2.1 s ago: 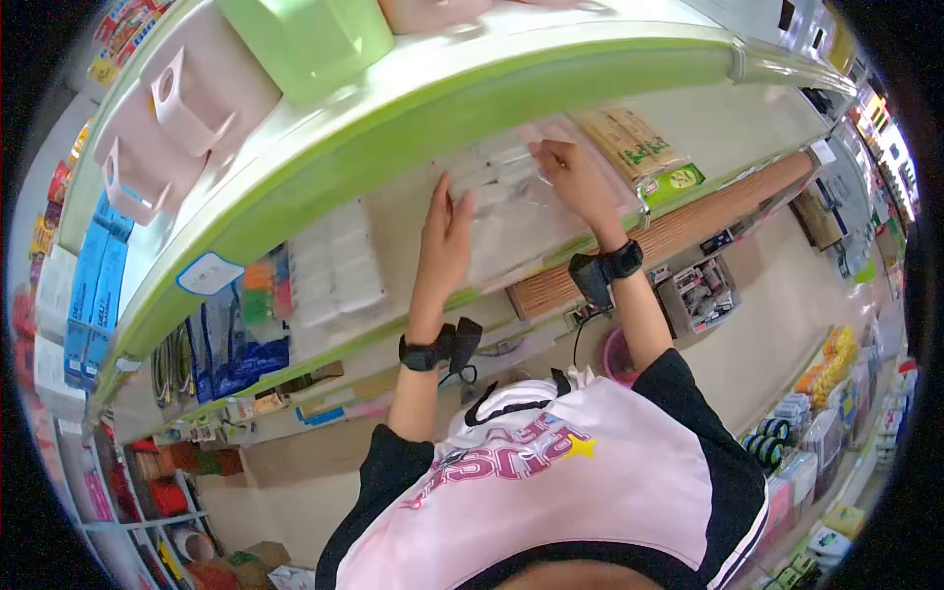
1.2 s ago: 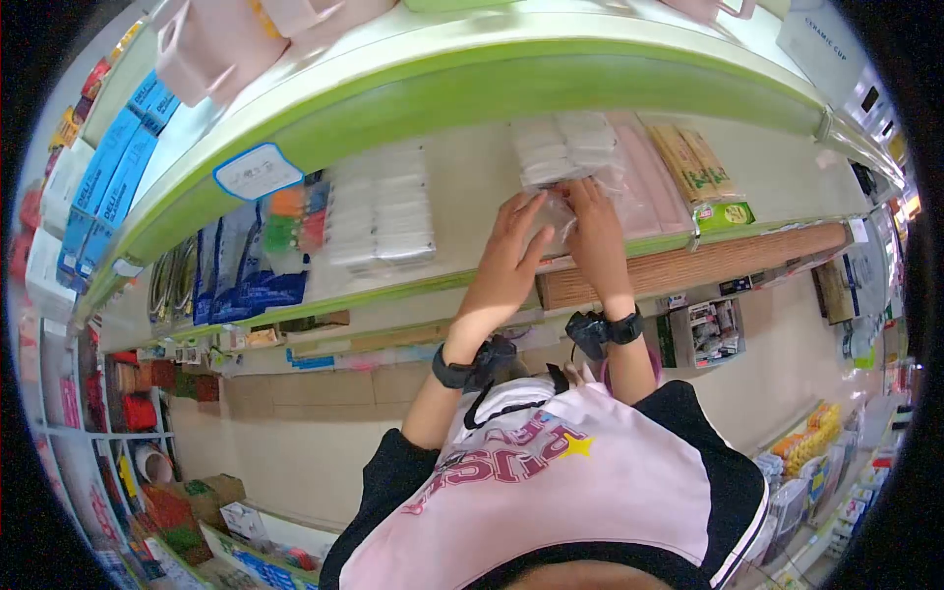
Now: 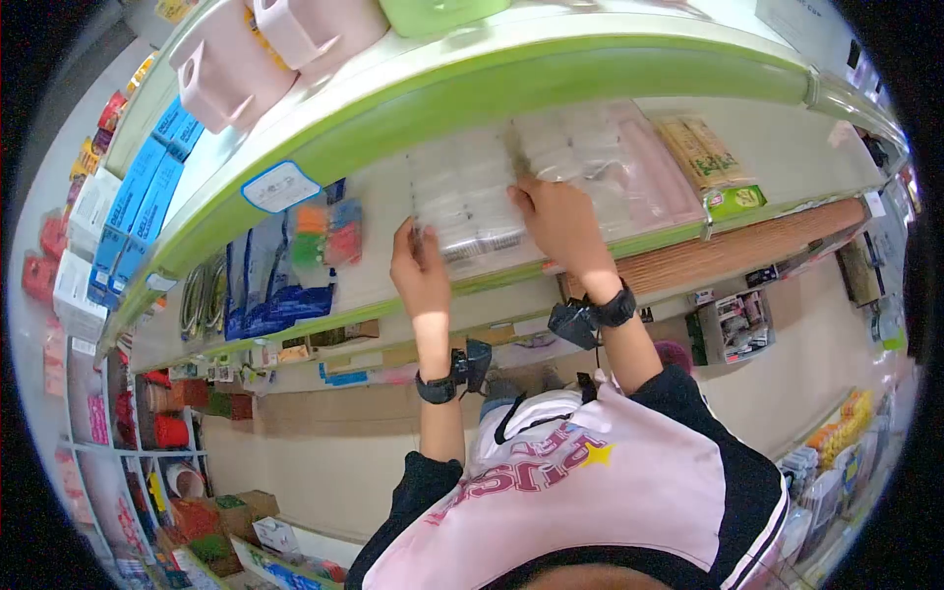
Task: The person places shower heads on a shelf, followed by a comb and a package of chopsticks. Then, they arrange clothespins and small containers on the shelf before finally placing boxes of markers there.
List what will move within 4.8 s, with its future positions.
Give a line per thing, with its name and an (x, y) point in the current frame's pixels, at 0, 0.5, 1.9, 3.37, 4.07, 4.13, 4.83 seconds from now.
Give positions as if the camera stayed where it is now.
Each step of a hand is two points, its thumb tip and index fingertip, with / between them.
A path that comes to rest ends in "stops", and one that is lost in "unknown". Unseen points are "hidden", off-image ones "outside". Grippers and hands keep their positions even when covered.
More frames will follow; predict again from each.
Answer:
pack of colorful clothespins: (325, 233) (325, 233) (324, 236) (367, 228) (377, 229) stops
left hand: (427, 228)/(415, 220) (433, 241)/(418, 224) (290, 258)/(278, 250) (351, 266)/(338, 238) (617, 390)/(614, 391) (608, 396)/(607, 400) (775, 201)/(763, 184)
right hand: (513, 195)/(522, 195) (545, 188)/(553, 188) (372, 296)/(364, 261) (382, 306)/(379, 278) (656, 513)/(663, 506) (658, 523)/(662, 519) (682, 490)/(682, 489)

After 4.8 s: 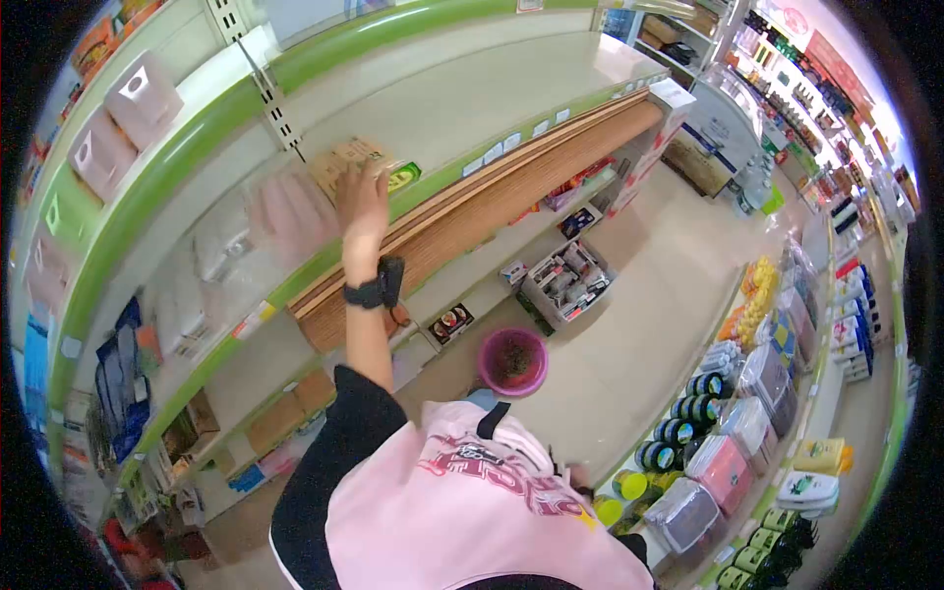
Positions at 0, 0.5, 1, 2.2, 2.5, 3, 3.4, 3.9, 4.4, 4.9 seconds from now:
left hand: (386, 173)/(378, 163) (394, 178)/(377, 161) (369, 178)/(372, 167) (544, 399)/(540, 402) (517, 402)/(512, 406) (552, 387)/(546, 390) (554, 387)/(552, 398) (602, 297)/(596, 298) (579, 295)/(570, 283) (589, 274)/(581, 279)
right hand: (571, 458)/(572, 456) (597, 407)/(593, 409) (637, 348)/(631, 351) (648, 361)/(646, 364) (651, 352)/(649, 355) (664, 355)/(660, 360) (682, 309)/(678, 313) (648, 277)/(647, 276) (590, 274)/(583, 271) (618, 248)/(615, 246)

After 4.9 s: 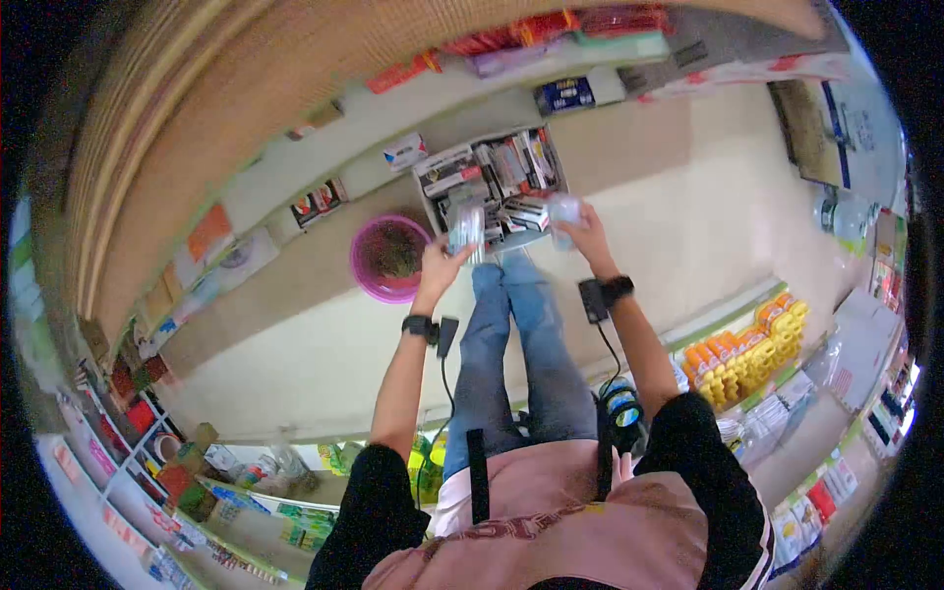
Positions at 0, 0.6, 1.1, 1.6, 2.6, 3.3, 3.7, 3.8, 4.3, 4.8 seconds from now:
clear pen tub with pale green band: (466, 230) (296, 582) (205, 574) outside (114, 544) (88, 493) (69, 466) hidden hidden hidden
clear pen tub with blue label: (563, 215) (441, 450) outside outside (107, 536) (98, 481) (77, 467) hidden hidden hidden
left hand: (469, 246)/(458, 243) (329, 578)/(314, 514) (222, 568)/(207, 546) outside (121, 541)/(107, 509) (100, 484)/(93, 476) (77, 460)/(74, 445) (61, 447)/(59, 430) unknown
right hand: (559, 220)/(566, 205) (469, 431)/(445, 386) outside/(197, 565) outside (126, 546)/(97, 522) (110, 481)/(105, 462) (91, 470)/(78, 444) (71, 459)/(54, 431) unknown

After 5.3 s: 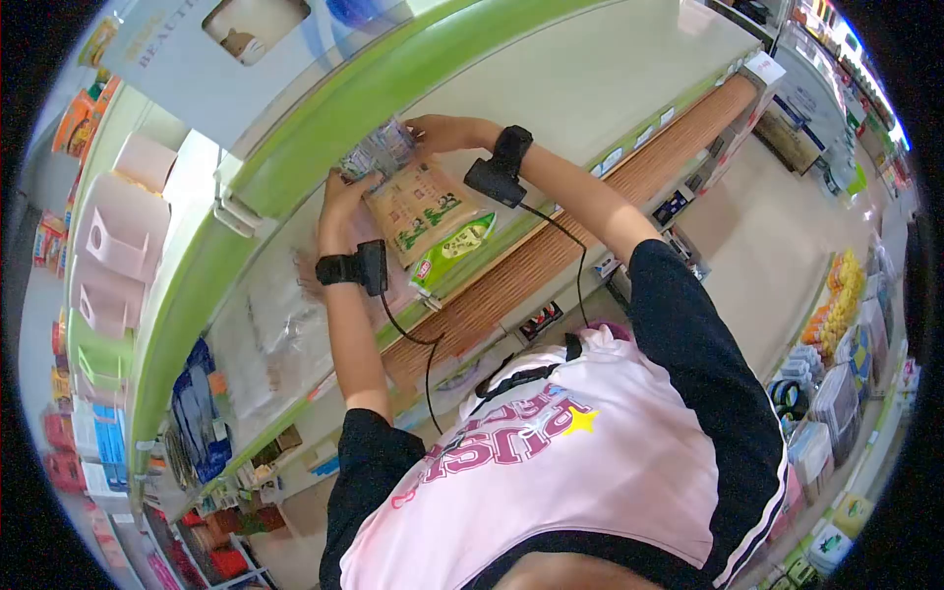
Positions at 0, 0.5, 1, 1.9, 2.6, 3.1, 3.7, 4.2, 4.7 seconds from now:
left hand: (377, 175)/(359, 156) (352, 170)/(315, 158) (350, 219)/(343, 198) (354, 159)/(332, 150) (351, 155)/(335, 146) (342, 308)/(309, 247) (446, 485)/(445, 489) (511, 446)/(518, 444) (673, 381)/(668, 382)
right hand: (413, 161)/(401, 137) (438, 156)/(423, 121) (459, 213)/(446, 187) (374, 165)/(367, 136) (365, 153)/(363, 118) (439, 288)/(434, 231) (626, 502)/(631, 502) (699, 503)/(700, 502) (731, 475)/(729, 476)

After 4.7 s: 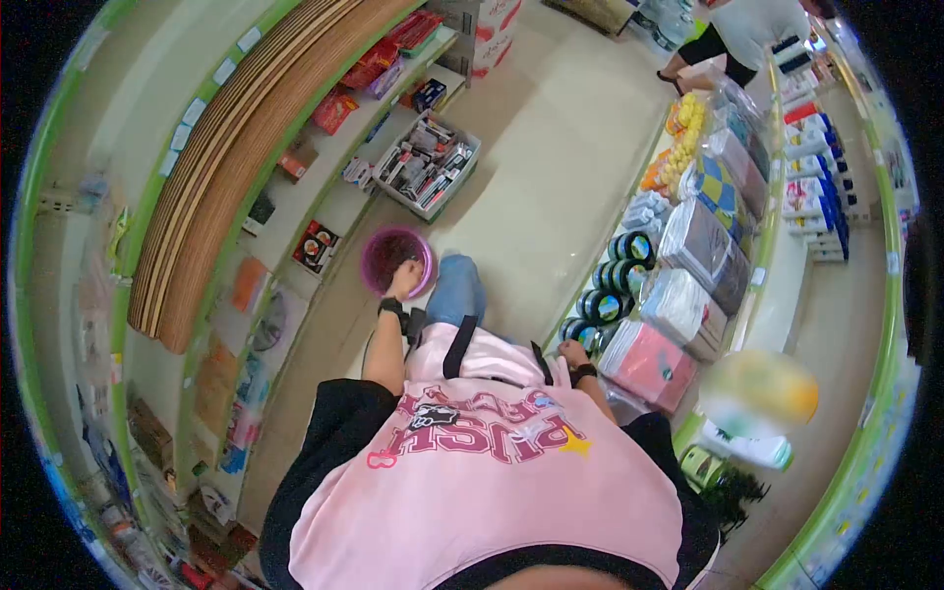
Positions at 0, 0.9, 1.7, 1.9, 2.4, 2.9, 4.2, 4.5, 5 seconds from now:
clear pen tub with blue label: hidden hidden (409, 175) (406, 168) (394, 101) (373, 64) (252, 456) (173, 399) (97, 312)
clear tub of pastel pens: hidden hidden (439, 145) (461, 141) (430, 61) (407, 36) (220, 424) (138, 364) (97, 231)
left hand: (419, 265)/(418, 268) (430, 174)/(428, 181) (408, 168)/(403, 166) (412, 173)/(399, 168) (397, 102)/(388, 107) (374, 61)/(357, 72) (254, 460)/(254, 457) (176, 405)/(178, 402) (97, 319)/(98, 314)
right hand: (557, 349)/(558, 351) (500, 153)/(503, 156) (433, 151)/(439, 140) (459, 142)/(463, 139) (441, 50)/(429, 66) (421, 17)/(393, 40) (232, 402)/(186, 434) (154, 360)/(106, 344) (96, 248)/(91, 185)

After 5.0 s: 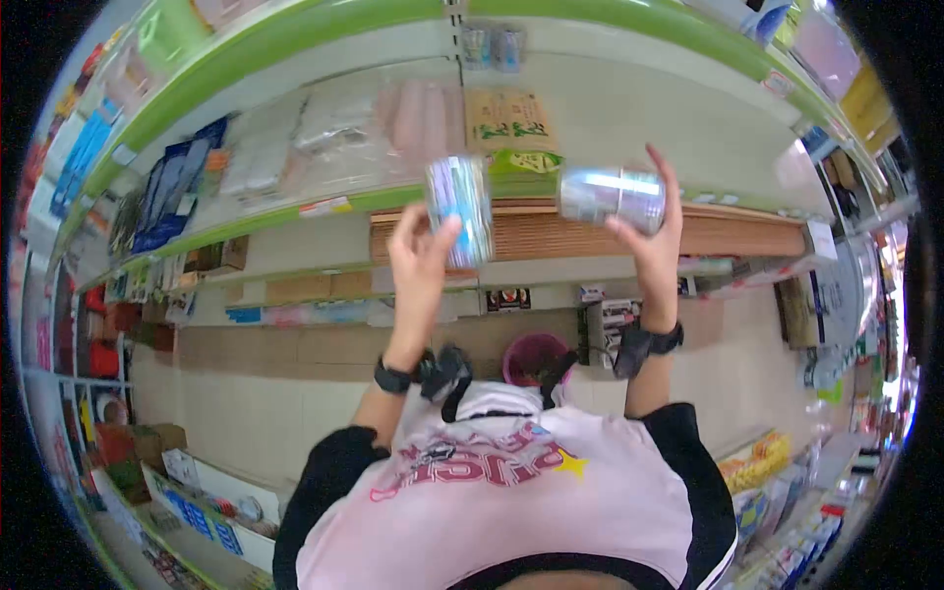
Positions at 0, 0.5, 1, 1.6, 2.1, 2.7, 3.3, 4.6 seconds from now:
clear pen tub with blue label: (460, 211) (479, 57) (486, 60) (482, 63) (484, 60) (484, 62) (482, 61) (493, 53)
clear tub of pastel pens: (611, 198) (527, 58) (526, 66) (519, 66) (522, 63) (523, 66) (521, 65) (527, 57)
left hand: (457, 220)/(450, 207) (469, 43)/(443, 53) (490, 67)/(459, 54) (487, 76)/(461, 60) (490, 74)/(461, 54) (490, 74)/(462, 53) (489, 77)/(461, 53) (334, 396)/(330, 396)
right hand: (607, 221)/(651, 151) (507, 55)/(512, 17) (506, 64)/(519, 36) (508, 66)/(530, 54) (513, 71)/(532, 53) (534, 35)/(529, 20) (530, 34)/(526, 18) (527, 455)/(526, 455)

